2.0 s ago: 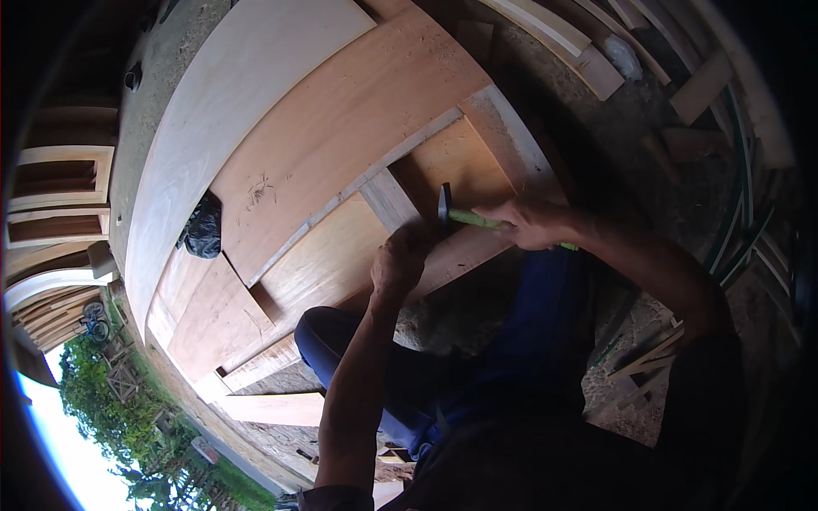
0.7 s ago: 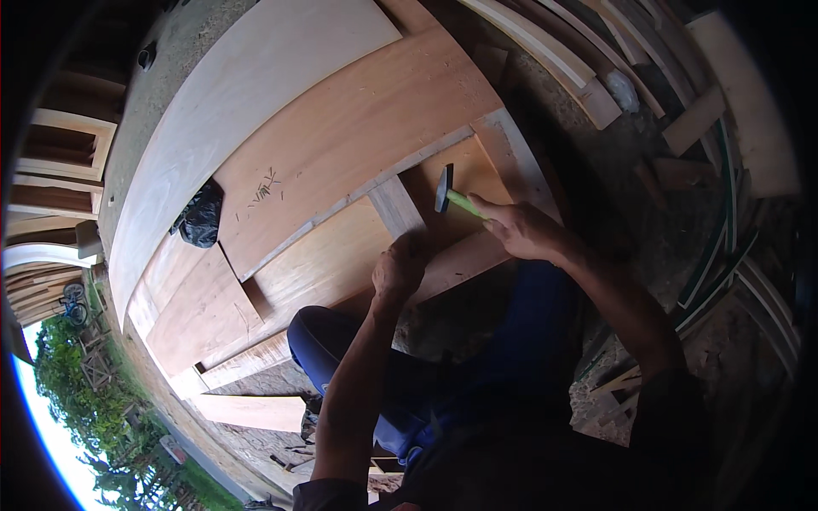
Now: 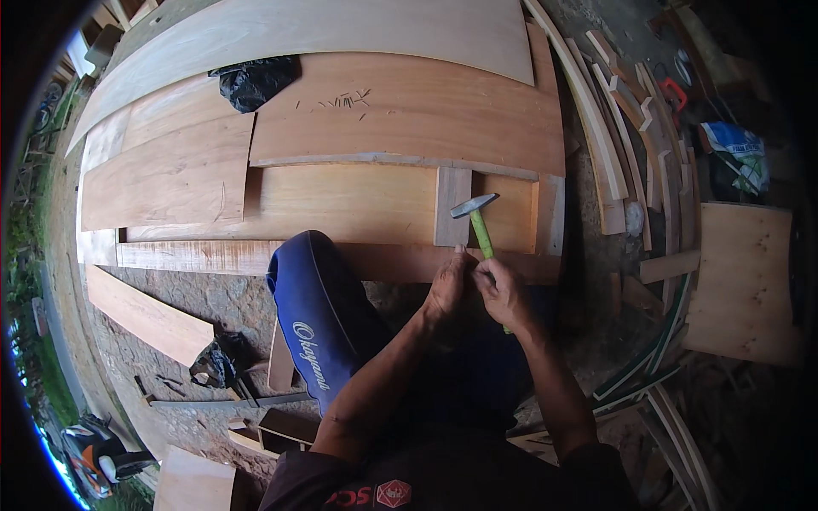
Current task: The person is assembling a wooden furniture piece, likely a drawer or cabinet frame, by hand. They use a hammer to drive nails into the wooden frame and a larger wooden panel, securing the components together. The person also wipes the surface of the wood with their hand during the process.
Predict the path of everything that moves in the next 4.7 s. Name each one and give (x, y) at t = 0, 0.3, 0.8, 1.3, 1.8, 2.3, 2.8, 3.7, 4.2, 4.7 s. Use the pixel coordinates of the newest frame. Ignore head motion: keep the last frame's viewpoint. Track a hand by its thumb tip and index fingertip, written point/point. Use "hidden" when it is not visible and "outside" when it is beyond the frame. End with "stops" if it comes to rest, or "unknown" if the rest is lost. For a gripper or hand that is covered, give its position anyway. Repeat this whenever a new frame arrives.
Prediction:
green-handled hammer: (482, 235) (466, 214) (449, 202) (435, 201) (428, 212) (427, 213) (428, 211) (441, 209) (434, 144) (424, 160)
left hand: (459, 246)/(480, 272) (458, 255)/(464, 263) (430, 236)/(437, 240) (433, 235)/(437, 241) (436, 233)/(439, 238) (437, 233)/(440, 237) (441, 235)/(443, 236) (443, 239)/(445, 234) (374, 226)/(383, 227) (375, 225)/(384, 226)
right hand: (477, 275)/(480, 270) (465, 250)/(467, 247) (460, 232)/(450, 219) (470, 229)/(443, 201) (461, 228)/(432, 201) (456, 216)/(435, 205) (460, 212)/(438, 204) (462, 203)/(442, 190) (453, 168)/(444, 140) (451, 172)/(425, 146)

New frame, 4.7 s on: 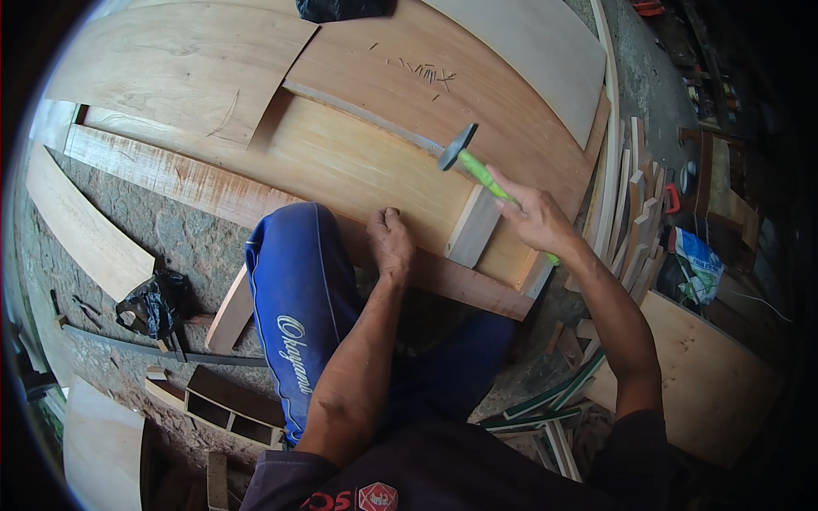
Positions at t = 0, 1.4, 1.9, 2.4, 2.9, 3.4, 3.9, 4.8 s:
green-handled hammer: (483, 176) (475, 232) (472, 233) (484, 291) (517, 307) (530, 294) (526, 272) (495, 244)
small metal nail: hidden hidden hidden hidden (487, 310) (501, 303) (496, 255) (487, 190)
left hand: (390, 209)/(394, 211) (391, 208)/(396, 210) (450, 228)/(459, 251) (465, 321)/(451, 308) (484, 317)/(487, 317) (500, 300)/(507, 299) (517, 241)/(514, 242) (489, 191)/(483, 183)
right hand: (503, 202)/(491, 165) (491, 253)/(481, 220) (463, 272)/(459, 258) (454, 312)/(459, 312) (491, 317)/(484, 320) (511, 302)/(500, 298) (514, 274)/(513, 267) (477, 245)/(485, 245)

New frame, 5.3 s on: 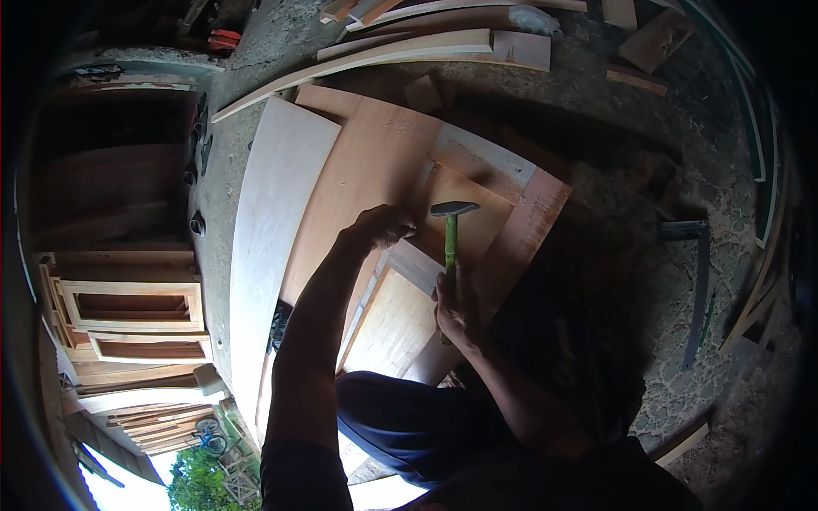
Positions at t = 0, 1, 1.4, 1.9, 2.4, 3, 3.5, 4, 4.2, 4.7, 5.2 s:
green-handled hammer: (451, 243) (461, 237) (445, 253) (456, 249) (476, 246) (503, 237) (452, 245) (429, 258) (468, 248) (502, 239) (473, 230)
left hand: (410, 232)/(410, 229) (409, 234)/(409, 232) (401, 243)/(407, 240) (402, 243)/(414, 230) (397, 243)/(408, 228) (396, 237)/(383, 242) (389, 245)/(384, 242) (387, 243)/(385, 241) (393, 245)/(389, 244) (397, 242)/(393, 240) (390, 244)/(387, 245)
right hand: (439, 278)/(451, 253) (444, 276)/(465, 244) (435, 286)/(453, 254) (439, 283)/(463, 256) (450, 278)/(474, 251) (456, 276)/(476, 250) (436, 278)/(459, 246) (423, 282)/(442, 255) (428, 286)/(449, 258) (449, 273)/(474, 247) (441, 271)/(464, 242)

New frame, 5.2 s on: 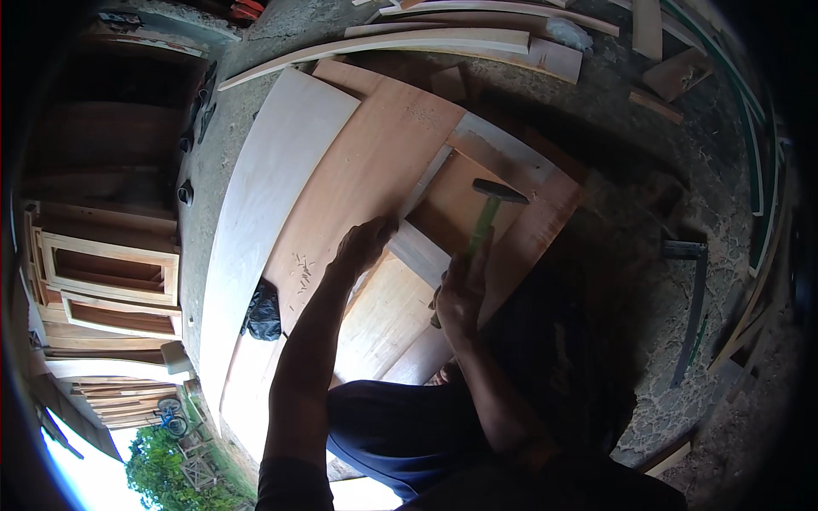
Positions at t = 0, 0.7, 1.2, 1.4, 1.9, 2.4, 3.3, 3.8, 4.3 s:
green-handled hammer: (484, 225) (428, 247) (425, 248) (464, 238) (474, 221) hidden hidden hidden hidden
left hand: (393, 230)/(388, 232) (392, 230)/(387, 228) (391, 231)/(385, 230) (395, 229)/(389, 229) (393, 234)/(388, 235) (401, 327)/(405, 321) (406, 496)/(401, 489) (526, 506)/(528, 505) (375, 442)/(381, 438)
right hand: (447, 263)/(474, 236) (420, 276)/(439, 245) (422, 269)/(446, 238) (424, 273)/(447, 244) (449, 257)/(473, 228) (632, 287)/(639, 272) (576, 139)/(573, 116) (558, 173)/(547, 152) (550, 201)/(542, 175)

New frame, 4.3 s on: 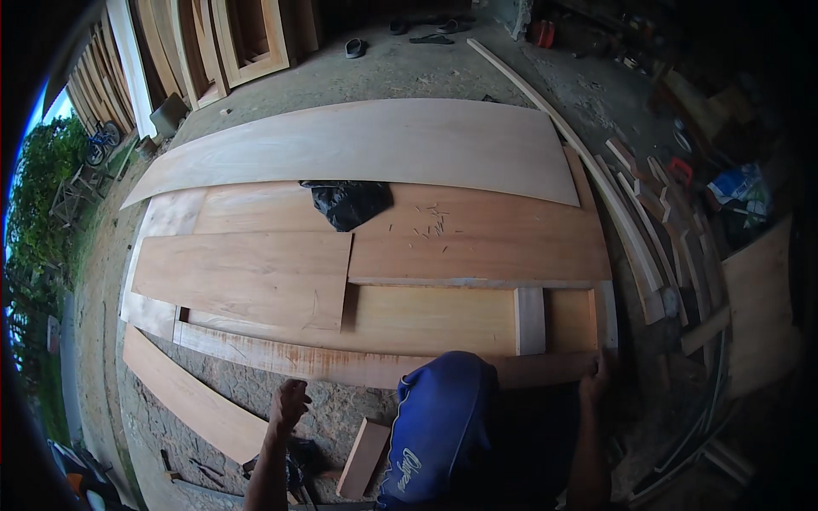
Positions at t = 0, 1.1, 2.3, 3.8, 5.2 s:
rectangular brown plywood panel: (240, 275) (260, 284) (328, 344) (379, 329) (380, 326)
left hand: (305, 387)/(307, 387) (289, 328)/(291, 333) (266, 354)/(248, 364) (259, 341)/(243, 344) (479, 315)/(474, 284)
right hand: (593, 364)/(603, 349) (441, 323)/(445, 309) (558, 344)/(561, 332) (524, 341)/(537, 321) (501, 391)/(520, 345)

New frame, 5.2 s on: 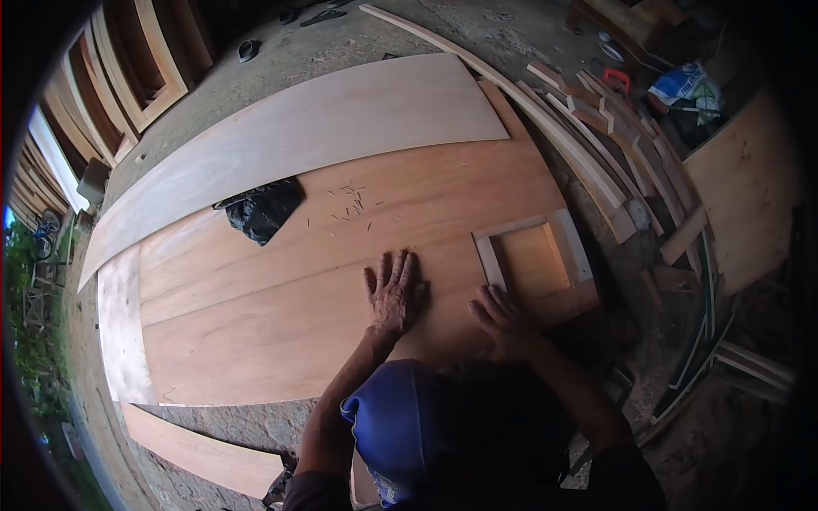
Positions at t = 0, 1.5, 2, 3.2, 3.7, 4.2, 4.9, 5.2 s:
rectangular brown plywood panel: (320, 332) (345, 317) (295, 349) (223, 353) (238, 339) stops
small metal nail: hidden hidden hidden hidden hidden (375, 196) (249, 247) (214, 292)
left hand: (423, 286)/(407, 255) (418, 265)/(411, 237) (253, 319)/(231, 319) (165, 325)/(155, 333) (165, 320)/(155, 325) (162, 331)/(153, 335) (162, 333)/(159, 334) (181, 318)/(180, 318)
right hand: (473, 358)/(477, 303) (471, 353)/(471, 315) (464, 308)/(473, 275) (480, 245)/(501, 219) (512, 253)/(538, 235) (381, 203)/(380, 196) (252, 250)/(251, 247) (214, 292)/(215, 289)

